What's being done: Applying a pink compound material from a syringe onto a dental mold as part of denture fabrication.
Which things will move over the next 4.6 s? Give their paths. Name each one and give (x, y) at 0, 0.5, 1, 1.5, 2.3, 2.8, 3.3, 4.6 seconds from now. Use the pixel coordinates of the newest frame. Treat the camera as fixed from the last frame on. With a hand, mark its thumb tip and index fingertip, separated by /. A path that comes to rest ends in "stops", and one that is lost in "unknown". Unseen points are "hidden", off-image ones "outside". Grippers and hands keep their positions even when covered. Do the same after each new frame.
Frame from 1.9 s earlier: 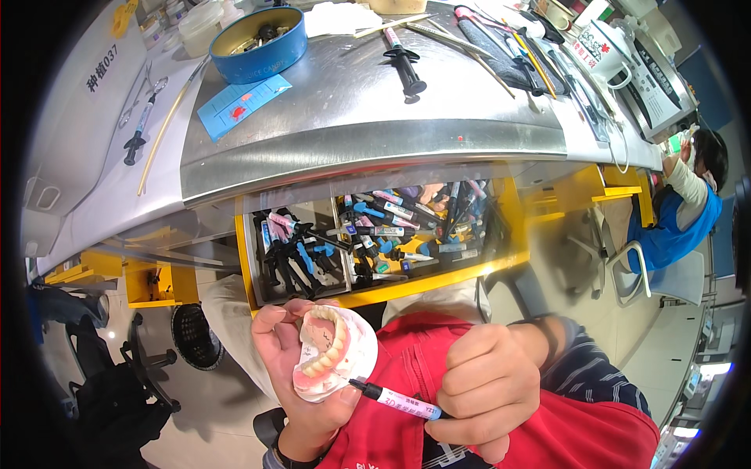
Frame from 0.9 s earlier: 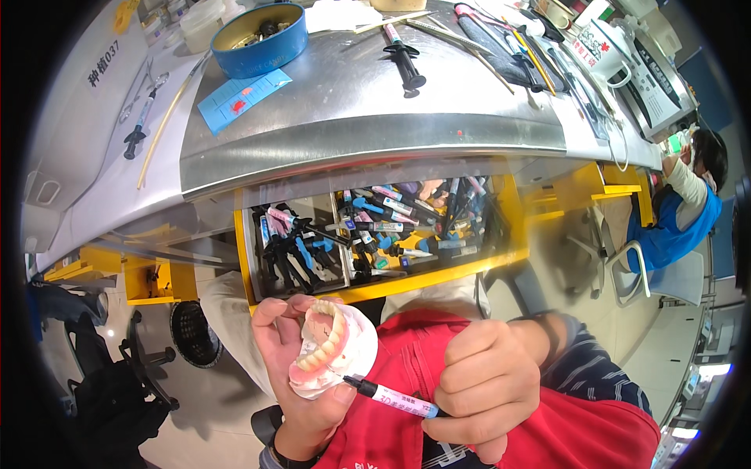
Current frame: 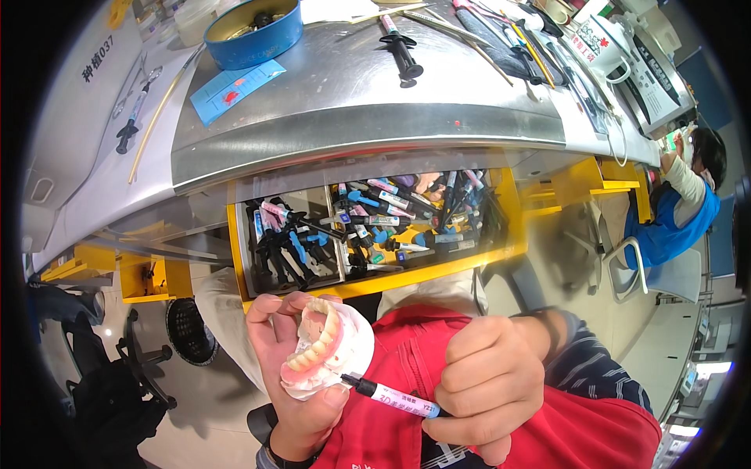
left hand: (343, 390)/(277, 290) (344, 385)/(273, 292) (348, 376)/(265, 299) (356, 377)/(262, 300) (341, 376)/(268, 296) (341, 377)/(270, 295) (359, 368)/(267, 296) (366, 375)/(268, 305)

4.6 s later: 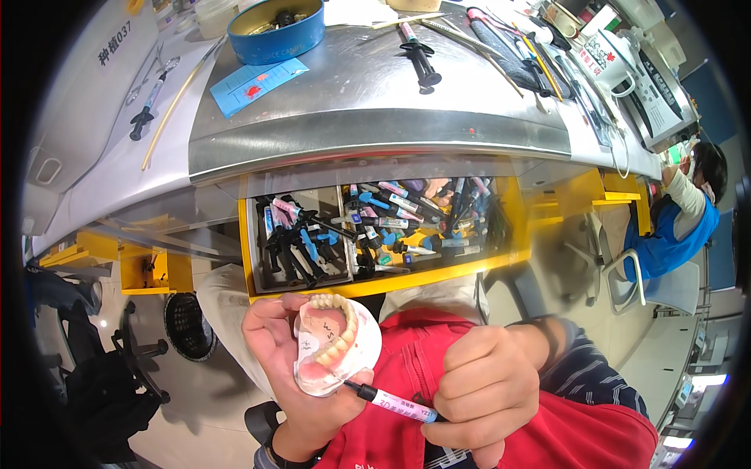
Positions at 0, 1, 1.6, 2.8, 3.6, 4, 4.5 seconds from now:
black syringe with pink and blue label: (397, 403) (430, 402) (425, 387) (406, 386) (407, 391) (410, 389) (418, 396)
left hand: (376, 371)/(278, 300) (347, 381)/(278, 288) (316, 391)/(293, 278) (321, 386)/(292, 278) (323, 387)/(296, 277) (323, 388)/(299, 277) (308, 387)/(297, 276)
right hand: (457, 439)/(440, 415) (526, 452)/(458, 415) (533, 444)/(449, 416) (510, 456)/(439, 408) (508, 457)/(441, 407) (512, 453)/(443, 406) (524, 453)/(450, 414)

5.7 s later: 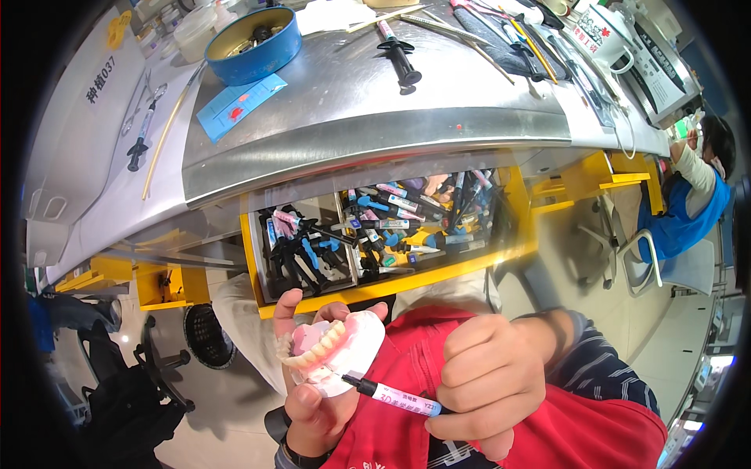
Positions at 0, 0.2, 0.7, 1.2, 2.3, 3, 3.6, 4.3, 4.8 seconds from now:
right hand: (496, 462)/(432, 414) (492, 463)/(432, 415) (491, 465)/(433, 416) (492, 464)/(435, 414) (493, 466)/(435, 416) (479, 448)/(447, 410) (471, 426)/(450, 408) (502, 465)/(446, 415) (494, 454)/(444, 415)

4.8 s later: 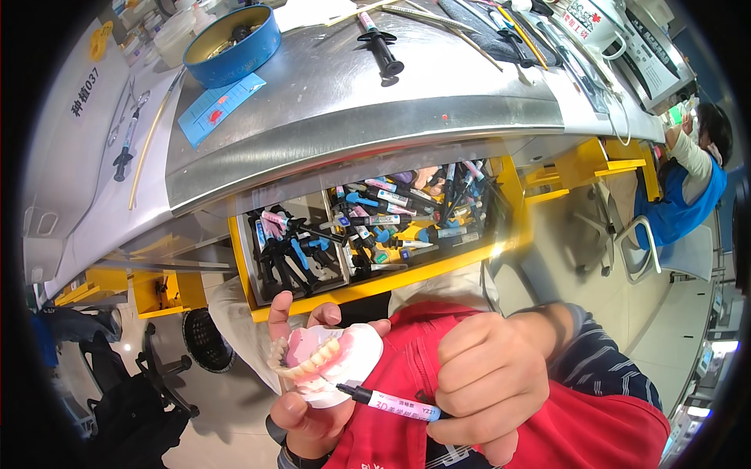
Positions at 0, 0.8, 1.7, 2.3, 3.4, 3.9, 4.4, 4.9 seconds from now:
black syringe with pink and blue label: (395, 405) (402, 398) (394, 400) (396, 399) (408, 393) (398, 402) (397, 403) (404, 402)
left hand: (296, 400)/(291, 289) (281, 393)/(288, 287) (291, 388)/(294, 284) (289, 389)/(292, 286) (274, 387)/(281, 282) (309, 401)/(281, 283) stops
right hand: (491, 457)/(439, 417) (510, 458)/(436, 413) (495, 465)/(434, 413) (470, 446)/(443, 408) (520, 452)/(442, 417) (501, 465)/(438, 418) (471, 436)/(446, 413) (507, 461)/(442, 417)

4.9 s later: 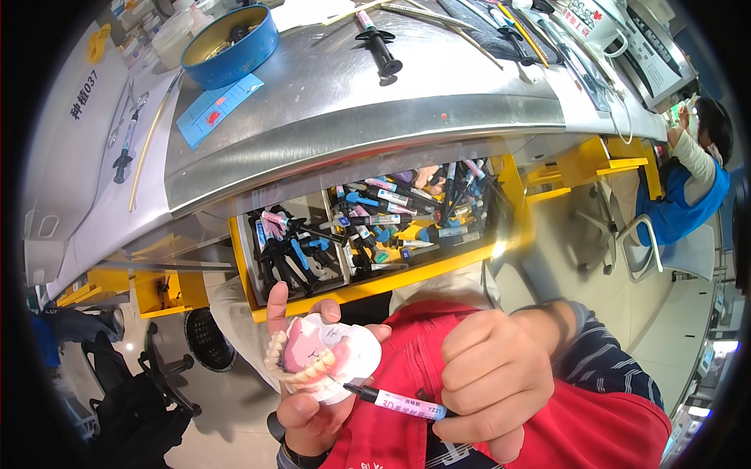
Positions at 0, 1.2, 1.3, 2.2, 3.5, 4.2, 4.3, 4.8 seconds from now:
left hand: (313, 403)/(280, 282) (312, 406)/(280, 283) (311, 406)/(280, 283) (310, 406)/(281, 281) (291, 398)/(299, 281) (290, 394)/(296, 282) (289, 394)/(295, 282) (291, 403)/(300, 285)

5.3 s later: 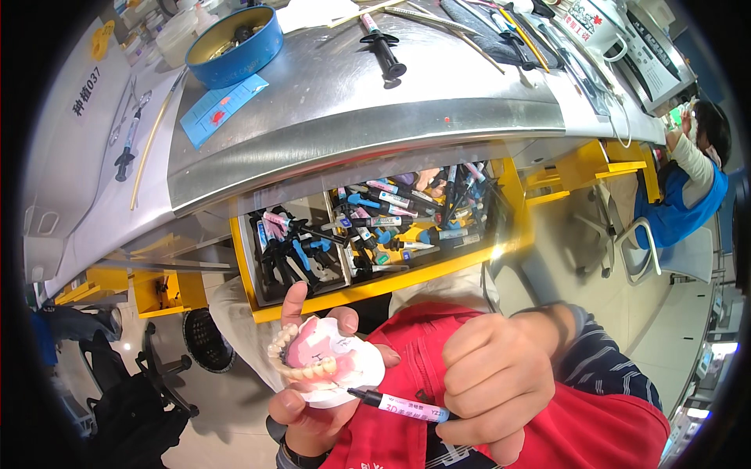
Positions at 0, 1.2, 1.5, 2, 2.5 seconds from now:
left hand: (296, 403)/(303, 284) (288, 399)/(308, 283) (282, 397)/(313, 283) (280, 386)/(327, 282) (271, 387)/(330, 283)

